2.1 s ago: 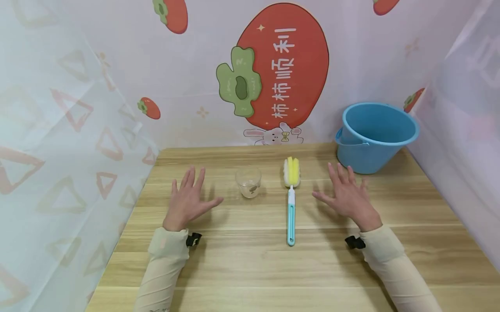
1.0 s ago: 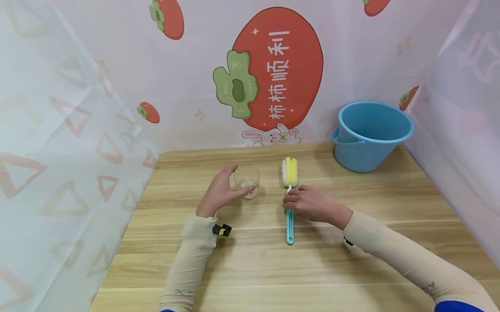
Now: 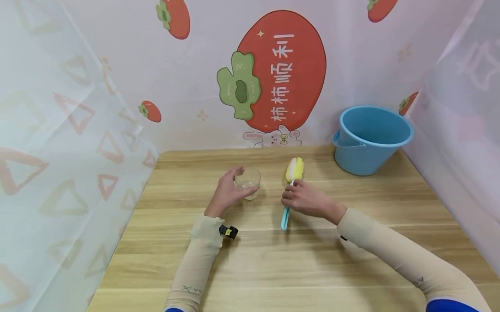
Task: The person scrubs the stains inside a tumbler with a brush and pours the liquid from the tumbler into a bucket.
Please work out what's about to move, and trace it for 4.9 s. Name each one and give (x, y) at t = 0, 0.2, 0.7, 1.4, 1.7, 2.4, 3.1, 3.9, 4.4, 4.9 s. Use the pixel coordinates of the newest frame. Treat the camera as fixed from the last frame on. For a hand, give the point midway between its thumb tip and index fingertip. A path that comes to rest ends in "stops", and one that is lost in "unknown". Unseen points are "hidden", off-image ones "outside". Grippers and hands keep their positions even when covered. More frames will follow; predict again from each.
clear glass tumbler: (248, 184) (249, 183) (249, 184) (253, 186) (259, 188) (266, 193) stops
yellow sponge brush with teal handle: (290, 193) (291, 183) (294, 156) (288, 141) (285, 132) (271, 141) (268, 157) (266, 160) (266, 160) (266, 167)
left hand: (247, 178) (247, 178) (247, 179) (251, 181) (257, 184) (267, 187) stops
right hand: (284, 203) (284, 191) (286, 160) (280, 137) (277, 128) (263, 137) (260, 153) (259, 157) (259, 158) (260, 164)

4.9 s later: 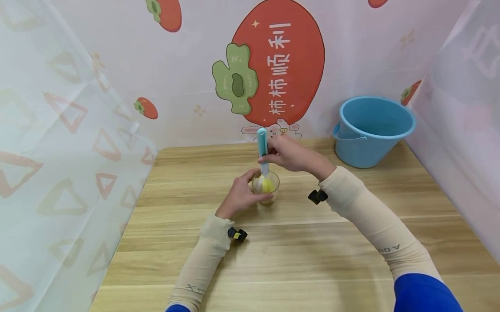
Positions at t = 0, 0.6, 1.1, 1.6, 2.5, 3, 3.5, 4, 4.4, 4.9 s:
yellow sponge brush with teal handle: (264, 163) (264, 162) (266, 161) (266, 163) (267, 162) (267, 157) (267, 153) (267, 155) (266, 162) (263, 163)

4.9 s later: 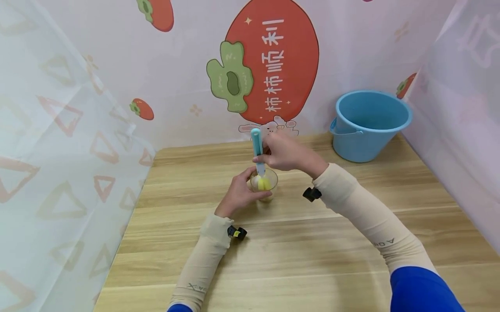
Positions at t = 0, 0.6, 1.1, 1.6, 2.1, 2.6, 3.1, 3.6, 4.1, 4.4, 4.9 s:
right hand: (254, 160) (250, 160) (250, 154) (250, 149) (252, 150) (259, 154) (258, 158) (255, 159) (253, 160) (255, 155) (254, 160)

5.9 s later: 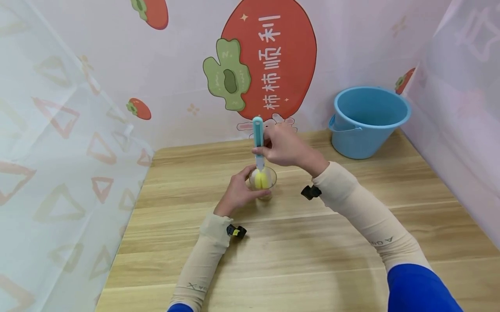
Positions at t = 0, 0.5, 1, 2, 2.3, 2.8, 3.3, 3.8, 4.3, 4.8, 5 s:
right hand: (253, 152) (253, 146) (254, 144) (260, 150) (256, 142) (255, 143) (253, 148) (249, 156) stops

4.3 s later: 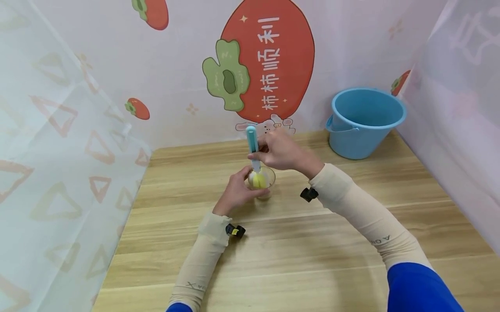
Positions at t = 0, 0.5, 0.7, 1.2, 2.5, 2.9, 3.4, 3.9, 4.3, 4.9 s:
yellow sponge brush with teal handle: (255, 159) (257, 159) (258, 158) (260, 157) (259, 158) (259, 158) (260, 157) (261, 148) (258, 153) (257, 157)
right hand: (249, 157) (251, 156) (252, 158) (253, 154) (252, 156) (253, 155) (254, 153) (254, 143) (252, 149) (251, 153)

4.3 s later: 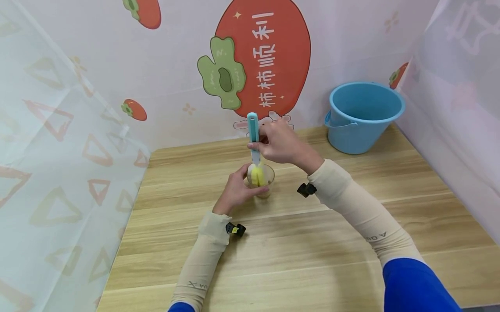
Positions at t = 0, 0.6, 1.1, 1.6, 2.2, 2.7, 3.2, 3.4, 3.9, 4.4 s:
right hand: (249, 147) (248, 151) (249, 152) (249, 151) (249, 148) (248, 148) (246, 158) (252, 160) stops

